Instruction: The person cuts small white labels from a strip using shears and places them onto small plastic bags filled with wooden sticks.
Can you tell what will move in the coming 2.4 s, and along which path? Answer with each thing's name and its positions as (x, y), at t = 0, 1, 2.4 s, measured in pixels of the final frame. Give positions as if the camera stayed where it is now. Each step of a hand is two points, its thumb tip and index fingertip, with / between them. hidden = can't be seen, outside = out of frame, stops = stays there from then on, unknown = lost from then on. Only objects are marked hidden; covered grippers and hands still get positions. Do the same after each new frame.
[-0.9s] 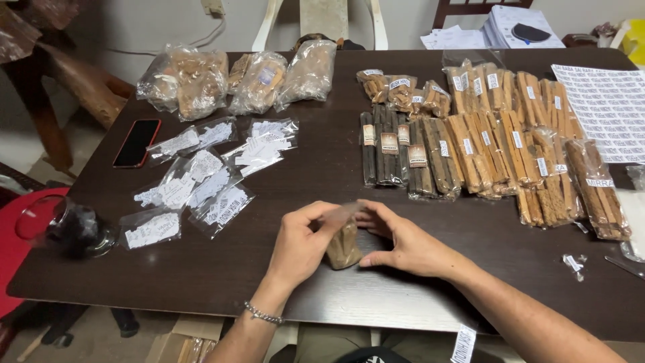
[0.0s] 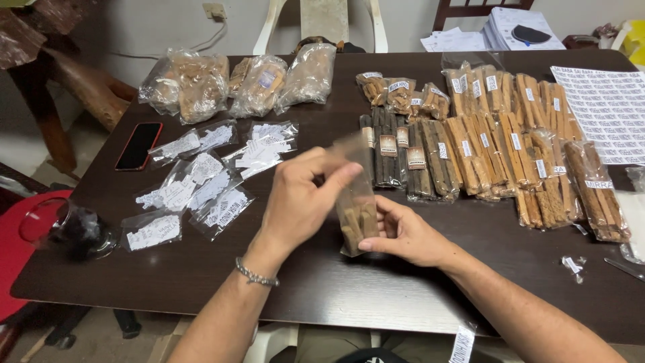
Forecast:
small clear plastic bag of short wooden sticks: (356, 207) (354, 235) (368, 177)
left hand: (356, 169)/(356, 173) (358, 243)/(358, 214) (375, 141)/(390, 140)
right hand: (359, 248)/(348, 205) (374, 227)/(354, 251) (381, 213)/(368, 178)

